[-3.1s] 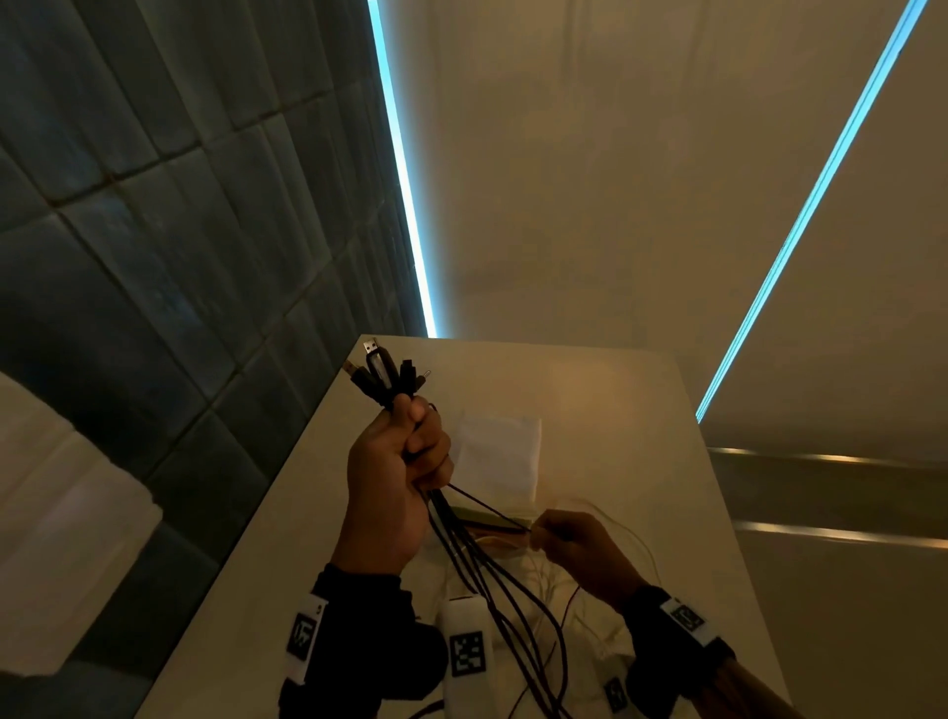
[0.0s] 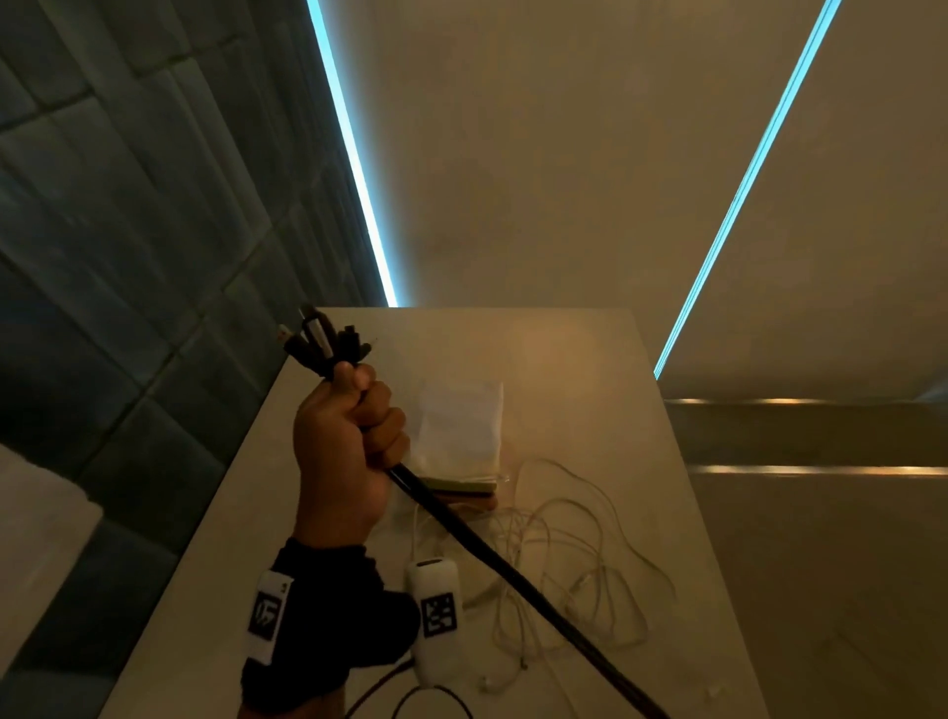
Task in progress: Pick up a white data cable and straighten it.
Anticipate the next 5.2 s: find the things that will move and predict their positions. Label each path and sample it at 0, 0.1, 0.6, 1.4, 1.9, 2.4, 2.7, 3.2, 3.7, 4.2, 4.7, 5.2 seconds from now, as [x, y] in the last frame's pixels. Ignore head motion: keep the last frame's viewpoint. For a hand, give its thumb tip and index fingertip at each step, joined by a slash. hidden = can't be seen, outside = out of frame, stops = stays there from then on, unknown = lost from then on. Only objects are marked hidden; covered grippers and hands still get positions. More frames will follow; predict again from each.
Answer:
bundle of black data cables: hidden hidden hidden [421, 517] [447, 505] [457, 491] [463, 498] [403, 495] [400, 497] [414, 496] [395, 500] [407, 502]
white data cable: [518, 578] [518, 578] [508, 565] [483, 532] [485, 518] [483, 522] [488, 518] [454, 478] [425, 410] [443, 481] [451, 499] [403, 448]

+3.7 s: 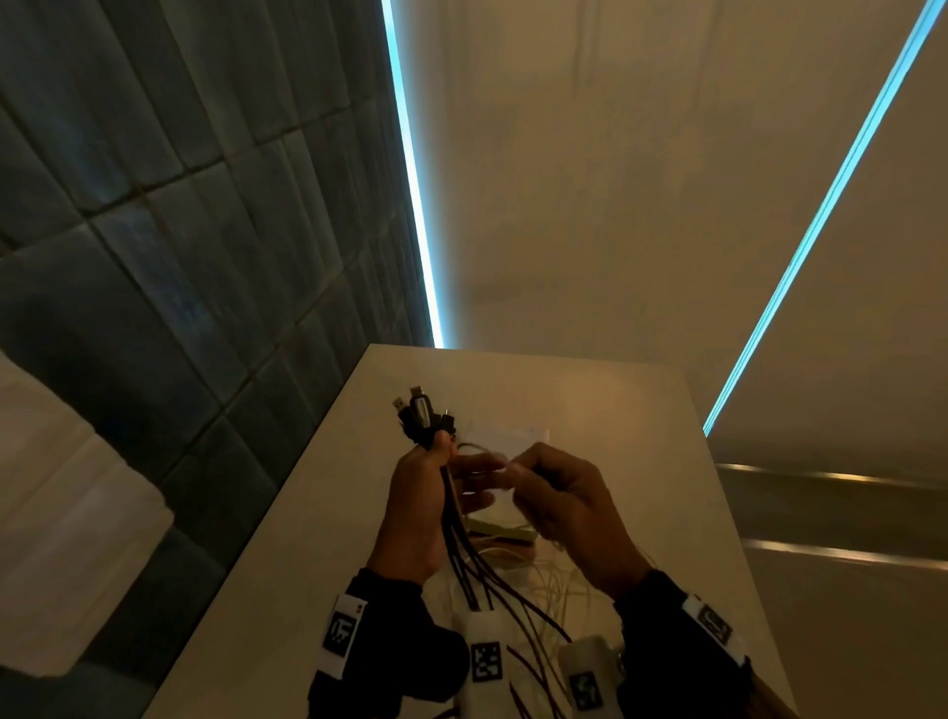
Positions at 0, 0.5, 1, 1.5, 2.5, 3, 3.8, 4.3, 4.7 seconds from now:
white data cable: [483, 451] [495, 522] [498, 541] [460, 485] [486, 532] [487, 453] [465, 477] [466, 459] [472, 465]
left hand: [444, 430]/[467, 451] [448, 421]/[459, 447] [417, 423]/[432, 447] [425, 430]/[450, 441] [412, 434]/[426, 457] [433, 421]/[450, 439] [412, 417]/[425, 435] [431, 430]/[451, 445] [426, 425]/[437, 445]
right hand: [517, 468]/[514, 493] [507, 529]/[512, 552] [540, 579]/[542, 596] [485, 496]/[492, 521] [551, 560]/[544, 569] [487, 522]/[493, 534] [526, 566]/[525, 594] [496, 461]/[496, 477] [500, 536]/[502, 558]

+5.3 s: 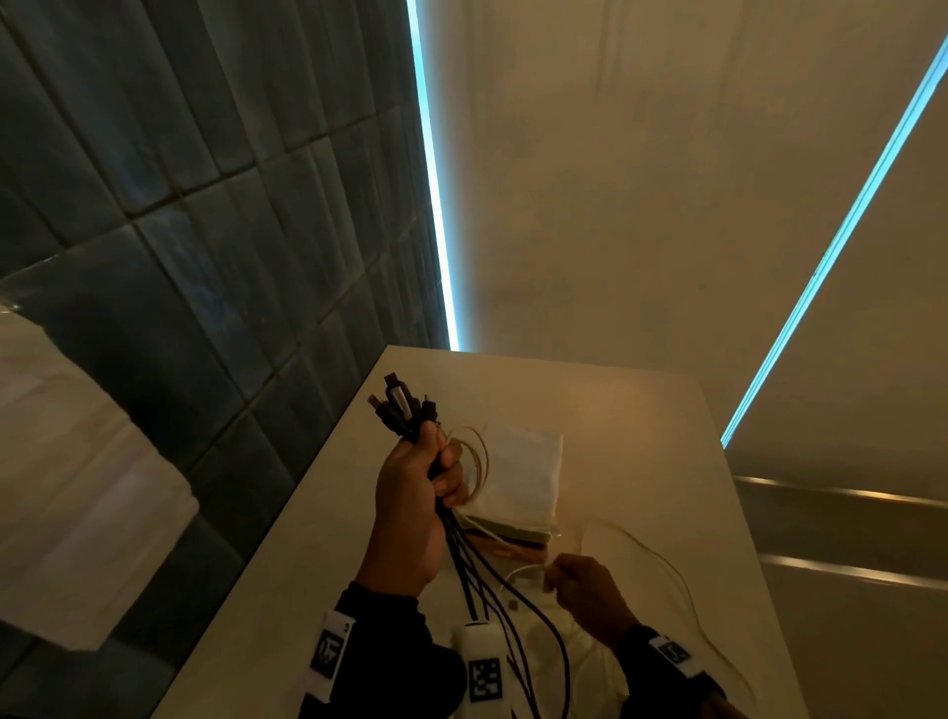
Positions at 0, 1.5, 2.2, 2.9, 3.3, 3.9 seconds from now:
bundle of black data cables: [453, 534] [451, 522] [475, 516] [445, 515] [475, 516] [472, 509]
white data cable: [471, 468] [465, 460] [485, 449] [456, 452] [475, 443] [481, 438]
left hand: [427, 422]/[438, 446] [425, 422]/[435, 439] [445, 415]/[462, 432] [419, 417]/[431, 429] [443, 415]/[471, 425] [443, 404]/[449, 418]
right hand: [552, 577]/[550, 598] [546, 520]/[538, 538] [502, 493]/[498, 515] [539, 548]/[535, 570] [494, 453]/[496, 466] [623, 549]/[621, 584]

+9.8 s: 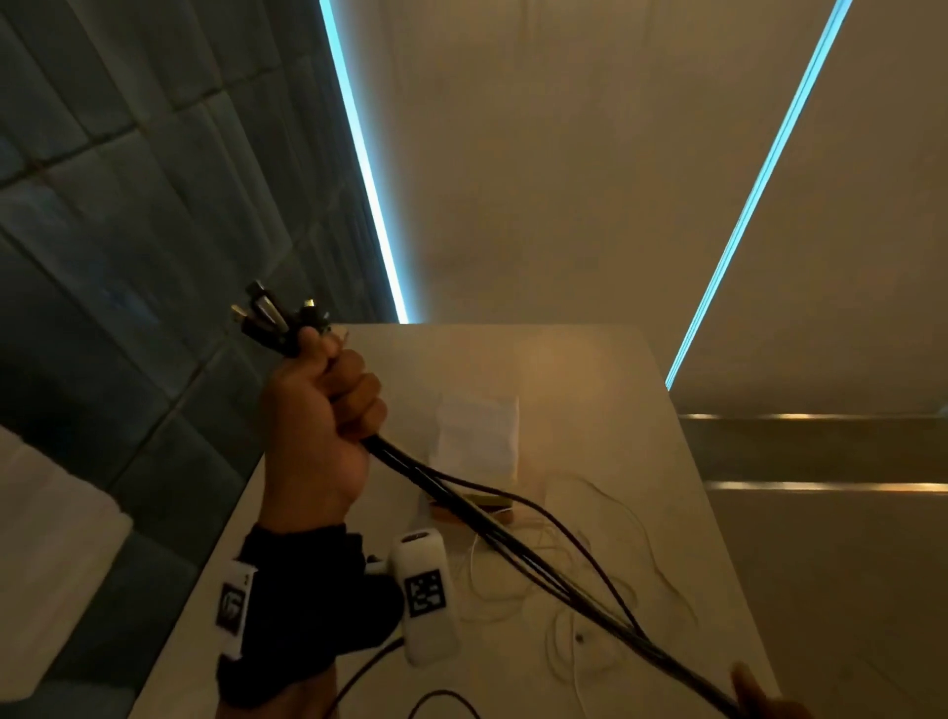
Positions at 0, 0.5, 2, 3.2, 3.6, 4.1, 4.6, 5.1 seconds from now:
bundle of black data cables: [418, 474] [413, 503] [448, 497] [436, 504] [433, 521] [408, 519] [423, 502] [429, 509]
white data cable: [600, 563] [569, 553] [447, 477] [418, 496] [444, 533] [434, 540] [420, 433] [422, 500]
left hand: [315, 325]/[325, 352] [368, 380]/[394, 396] [401, 377]/[432, 421] [385, 390]/[416, 405] [395, 399]/[412, 430] [382, 403]/[400, 428] [387, 401]/[419, 402] [400, 390]/[417, 418]

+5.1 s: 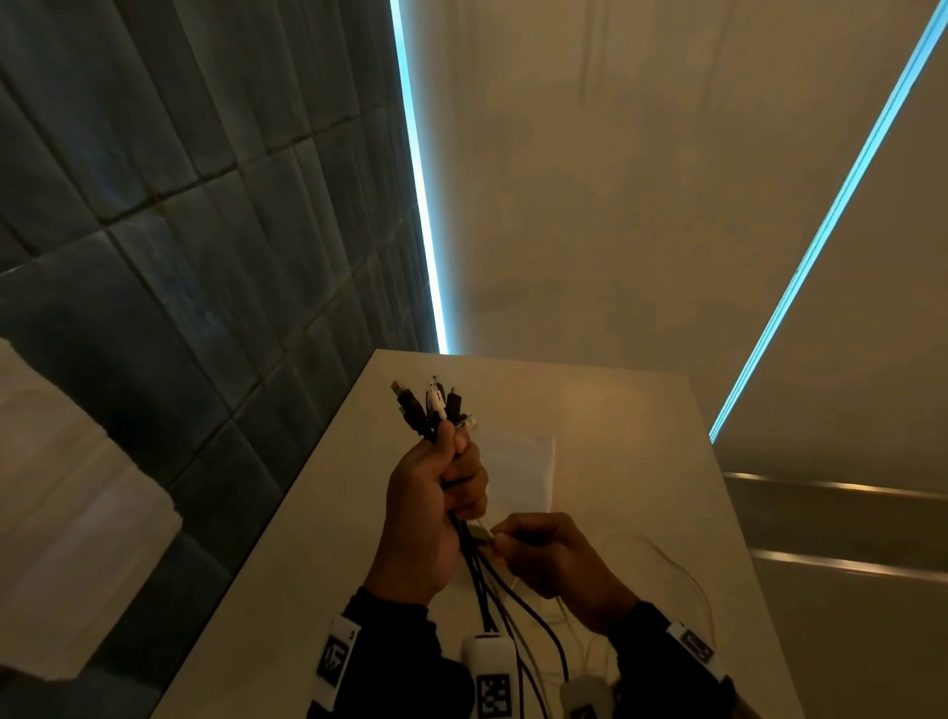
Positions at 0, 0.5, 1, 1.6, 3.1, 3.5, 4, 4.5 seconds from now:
bundle of black data cables: [467, 543] [436, 546] [444, 544] [442, 552] [443, 546] [424, 549] [454, 539] [430, 538]
white data cable: [483, 532] [479, 554] [468, 493] [467, 496] [463, 486] [448, 491] [449, 464] [451, 468]
left hand: [447, 422]/[462, 450] [416, 429]/[430, 457] [426, 439]/[461, 448] [414, 437]/[428, 464] [409, 430]/[424, 460] [390, 439]/[405, 466] [409, 417]/[437, 439] [401, 423]/[415, 451]
right hand: [495, 536]/[495, 559] [515, 579]/[516, 606] [489, 481]/[490, 498] [488, 549]/[491, 577] [486, 549]/[486, 579] [505, 554]/[505, 572] [461, 501]/[461, 510] [489, 545]/[489, 571]

